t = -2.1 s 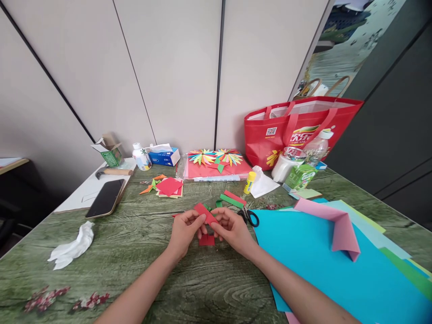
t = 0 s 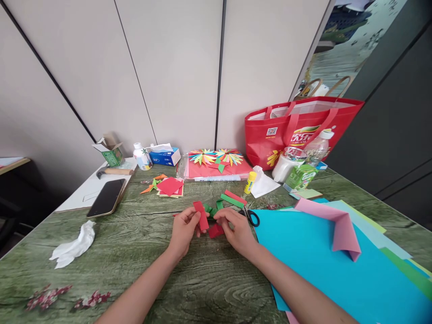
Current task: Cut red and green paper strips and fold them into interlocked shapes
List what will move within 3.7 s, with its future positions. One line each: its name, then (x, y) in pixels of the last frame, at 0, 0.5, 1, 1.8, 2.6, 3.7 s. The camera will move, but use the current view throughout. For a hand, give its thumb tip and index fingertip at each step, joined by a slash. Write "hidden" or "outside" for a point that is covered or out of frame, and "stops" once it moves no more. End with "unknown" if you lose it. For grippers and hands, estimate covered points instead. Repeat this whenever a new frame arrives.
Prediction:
red paper strip: (201, 216) (207, 213) (212, 217) (195, 213) (196, 213) (208, 220)
folded red paper piece: (216, 230) (214, 247) stops
green paper strip: (218, 205) (218, 205) (217, 209) (216, 212) (222, 213) (221, 204)
left hand: (205, 213)/(207, 213) (210, 215)/(213, 219) (215, 222)/(220, 219) (198, 210)/(196, 204) (199, 210)/(194, 208) (208, 221)/(210, 219)
right hand: (223, 221)/(214, 222) (217, 221)/(213, 221) (219, 221)/(217, 221) (224, 220)/(213, 206) (224, 207)/(224, 206) (216, 221)/(217, 221)

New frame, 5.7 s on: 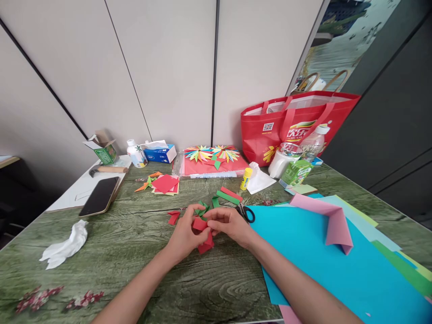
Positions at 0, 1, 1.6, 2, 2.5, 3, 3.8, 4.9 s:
red paper strip: (202, 226) (207, 214) (208, 210) (208, 211) (209, 212) (206, 217) (203, 215) (203, 213)
right hand: (209, 223)/(205, 219) (211, 217)/(211, 212) (210, 217)/(213, 211) (209, 217)/(213, 212) (209, 218)/(214, 212) (207, 221)/(216, 216) (206, 221)/(208, 219) (209, 217)/(212, 216)

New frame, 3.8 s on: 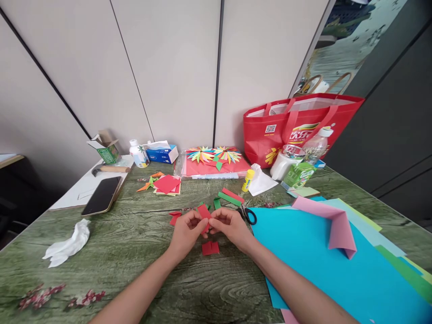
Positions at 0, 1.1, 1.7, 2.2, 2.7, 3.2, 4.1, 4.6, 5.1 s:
left hand: (210, 220)/(205, 226) (212, 222)/(211, 212) (201, 218)/(212, 217) (208, 218)/(209, 218) (205, 214)/(203, 216) (206, 214)/(205, 216) (206, 217)/(204, 220) (208, 218)/(204, 214) (211, 222)/(209, 220)

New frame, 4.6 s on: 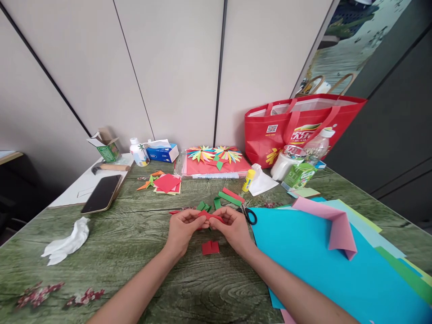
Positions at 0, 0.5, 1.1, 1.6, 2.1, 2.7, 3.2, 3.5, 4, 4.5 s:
red paper strip: (210, 216) (208, 218) (204, 218) (204, 235) (197, 242) (197, 242) (197, 242) (197, 242) (196, 238) (201, 244)
folded red paper piece: (211, 248) (211, 248) (211, 248) (211, 248) (211, 248) (211, 248) (211, 248) (216, 239) (226, 226) (222, 230)
green paper strip: (217, 203) (217, 203) (217, 203) (217, 203) (223, 205) (205, 215) (196, 207) (190, 203) (189, 203) (194, 206)
left hand: (208, 218)/(204, 214) (211, 221)/(209, 220) (211, 219)/(210, 224) (211, 232)/(211, 235) (212, 225)/(211, 215) (208, 217)/(209, 213) (198, 209)/(196, 202) (192, 204)/(188, 198) (192, 205)/(187, 199) (197, 208)/(193, 201)
right hand: (210, 219)/(213, 218) (209, 221)/(214, 221) (208, 223)/(213, 222) (228, 212)/(213, 206) (225, 206)/(224, 201) (210, 224)/(205, 218) (212, 222)/(212, 214) (206, 250)/(200, 253) (199, 258)/(195, 254) (215, 221)/(209, 219)

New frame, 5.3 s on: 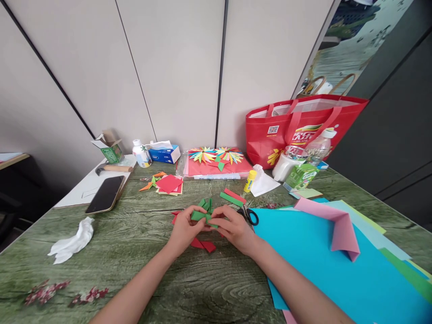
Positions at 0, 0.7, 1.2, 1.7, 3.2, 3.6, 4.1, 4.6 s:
left hand: (210, 220)/(207, 214) (213, 223)/(213, 215) (207, 214)/(209, 213) (210, 218)/(209, 212) (206, 211)/(204, 221) (208, 213)/(211, 209) (210, 218)/(211, 212) (214, 223)/(213, 216)
right hand: (216, 225)/(207, 224) (213, 222)/(214, 219) (213, 228)/(207, 223) (215, 218)/(213, 218) (215, 223)/(210, 218) (215, 219)/(213, 217) (214, 227)/(207, 226) (214, 219)/(215, 218)

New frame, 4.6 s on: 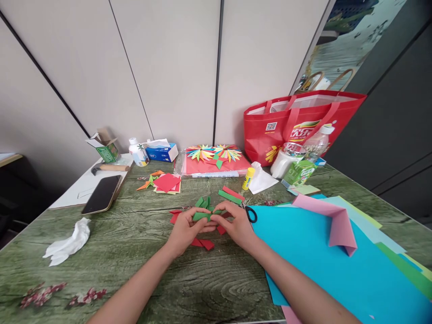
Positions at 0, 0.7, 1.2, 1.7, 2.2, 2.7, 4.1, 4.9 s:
green paper strip: (204, 216) (204, 216) (204, 218) (205, 216) (207, 217) (210, 215) (214, 221) (213, 224)
left hand: (213, 221)/(211, 214) (214, 223)/(210, 215) (214, 223)/(209, 219) (212, 220)/(208, 217) (214, 222)/(208, 219) (210, 219)/(208, 215) (218, 227)/(218, 231) (217, 229)/(209, 233)

